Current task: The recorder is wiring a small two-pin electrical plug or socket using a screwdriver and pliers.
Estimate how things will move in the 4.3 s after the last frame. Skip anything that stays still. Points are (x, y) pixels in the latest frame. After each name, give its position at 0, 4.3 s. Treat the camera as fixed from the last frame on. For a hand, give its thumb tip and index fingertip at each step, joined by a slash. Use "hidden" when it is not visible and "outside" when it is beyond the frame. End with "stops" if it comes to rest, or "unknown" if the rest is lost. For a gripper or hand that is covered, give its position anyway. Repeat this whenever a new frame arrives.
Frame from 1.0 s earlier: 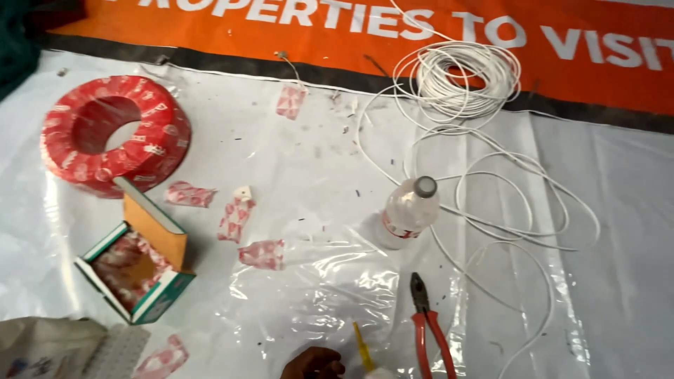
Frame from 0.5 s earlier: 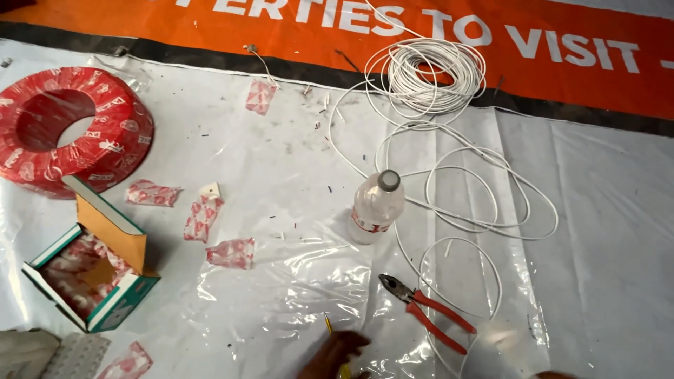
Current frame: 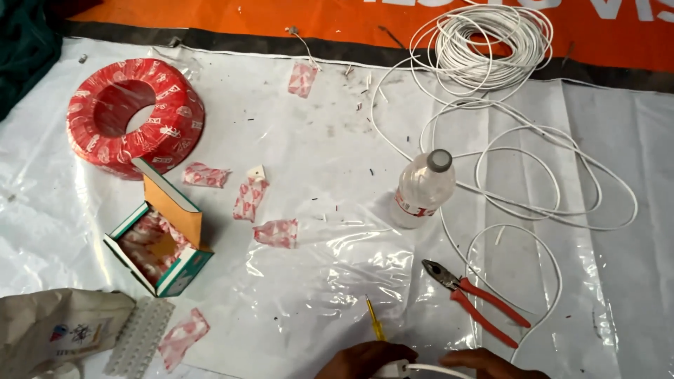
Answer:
white electrical cable: (437, 370) (666, 246)
small white plug: (393, 370) (644, 358)
left hand: (395, 377)/(407, 353) (408, 257)/(421, 233)

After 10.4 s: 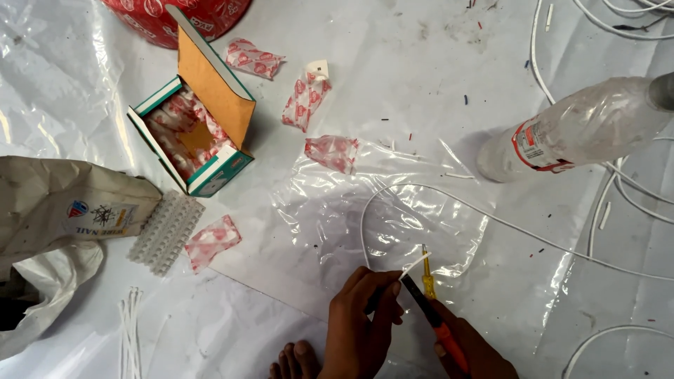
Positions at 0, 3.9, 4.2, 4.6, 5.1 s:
red-handled pliers: (436, 322) (428, 315) (431, 316) (435, 321) (448, 305)
white electrical cable: (366, 226) (383, 211) (384, 211) (389, 210) (380, 221)
left hand: (395, 286)/(402, 277) (389, 280)/(385, 277) (390, 278)/(385, 277) (407, 278)/(396, 282) (400, 293)/(405, 299)
right hand: (441, 342)/(437, 297) (434, 334)/(427, 284) (435, 327)/(429, 286) (441, 333)/(437, 294) (440, 323)/(445, 296)

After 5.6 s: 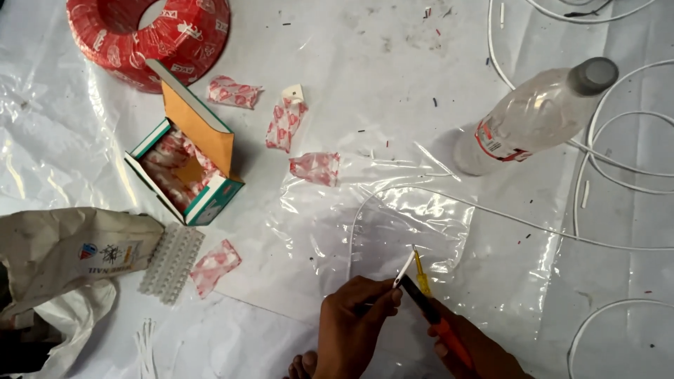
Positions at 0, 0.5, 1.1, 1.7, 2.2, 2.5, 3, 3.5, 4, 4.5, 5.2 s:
red-handled pliers: (438, 323) (440, 325) (439, 328) (439, 326) (437, 330) (452, 316) (439, 324) (433, 325) (434, 325) (439, 329) (467, 316)
left hand: (396, 293)/(398, 285) (393, 294)/(394, 282) (392, 292)/(395, 282) (392, 295)/(395, 282) (418, 309)/(382, 318) (395, 299)/(379, 308) (378, 288)/(387, 276) (384, 292)/(388, 278) (381, 288)/(388, 280) (414, 300)/(384, 311) (431, 346)/(404, 348)
right hand: (444, 343)/(435, 308) (437, 343)/(431, 299) (435, 344)/(431, 302) (436, 342)/(432, 301) (440, 348)/(433, 300) (449, 333)/(446, 296) (435, 341)/(436, 299) (429, 346)/(425, 301) (434, 343)/(427, 297) (452, 350)/(437, 297) (478, 313)/(495, 287)

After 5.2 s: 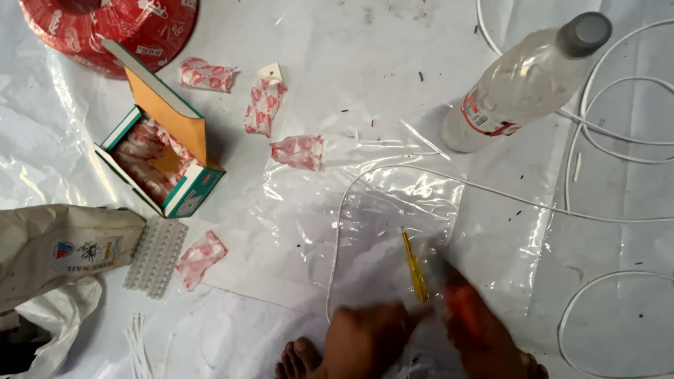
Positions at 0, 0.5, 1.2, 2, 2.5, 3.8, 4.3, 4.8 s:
red-handled pliers: (458, 293) (506, 280) (486, 265) (485, 264) (513, 260) (429, 314) stops
white electrical cable: (340, 211) (351, 212) (343, 217) (345, 218) (343, 219) stops
left hand: (420, 326)/(393, 329) (405, 300)/(400, 294) (406, 319)/(403, 323) (403, 299)/(402, 299) (399, 293)/(399, 297) (391, 290)/(392, 294) (392, 293)/(391, 297) (392, 295)/(390, 299)
right hand: (468, 290)/(486, 263) (497, 302)/(500, 283) (429, 298)/(427, 299) (458, 285)/(493, 267) (511, 303)/(500, 261) (426, 336)/(422, 308) (428, 339)/(424, 309) (426, 337)/(428, 312)

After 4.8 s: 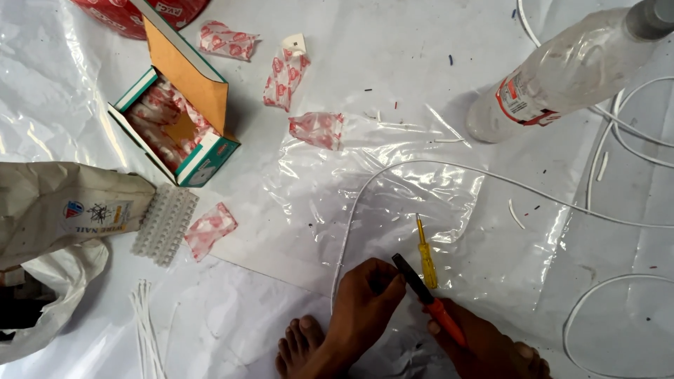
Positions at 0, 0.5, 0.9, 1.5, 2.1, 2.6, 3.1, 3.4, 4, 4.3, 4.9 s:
red-handled pliers: (431, 304) (435, 307) (433, 304) (462, 283) (430, 301) (428, 301) (429, 300) (430, 297) (431, 300) (435, 303) (441, 310)
left hand: (401, 279)/(397, 283) (405, 282)/(402, 287) (406, 282)/(404, 287) (399, 274)/(396, 279) (399, 271)/(393, 277) (398, 275)/(388, 279) (398, 273)/(388, 278) (398, 272)/(391, 276) (401, 274)/(394, 277) (430, 296)/(400, 294) (439, 304)/(418, 306)
right hand: (428, 323)/(430, 300) (426, 322)/(429, 308) (427, 317)/(426, 333) (453, 310)/(445, 300) (426, 330)/(423, 299) (422, 325)/(427, 291) (423, 321)/(432, 288) (425, 321)/(432, 290) (429, 322)/(434, 299) (430, 315)/(436, 294) (431, 320)/(436, 301)

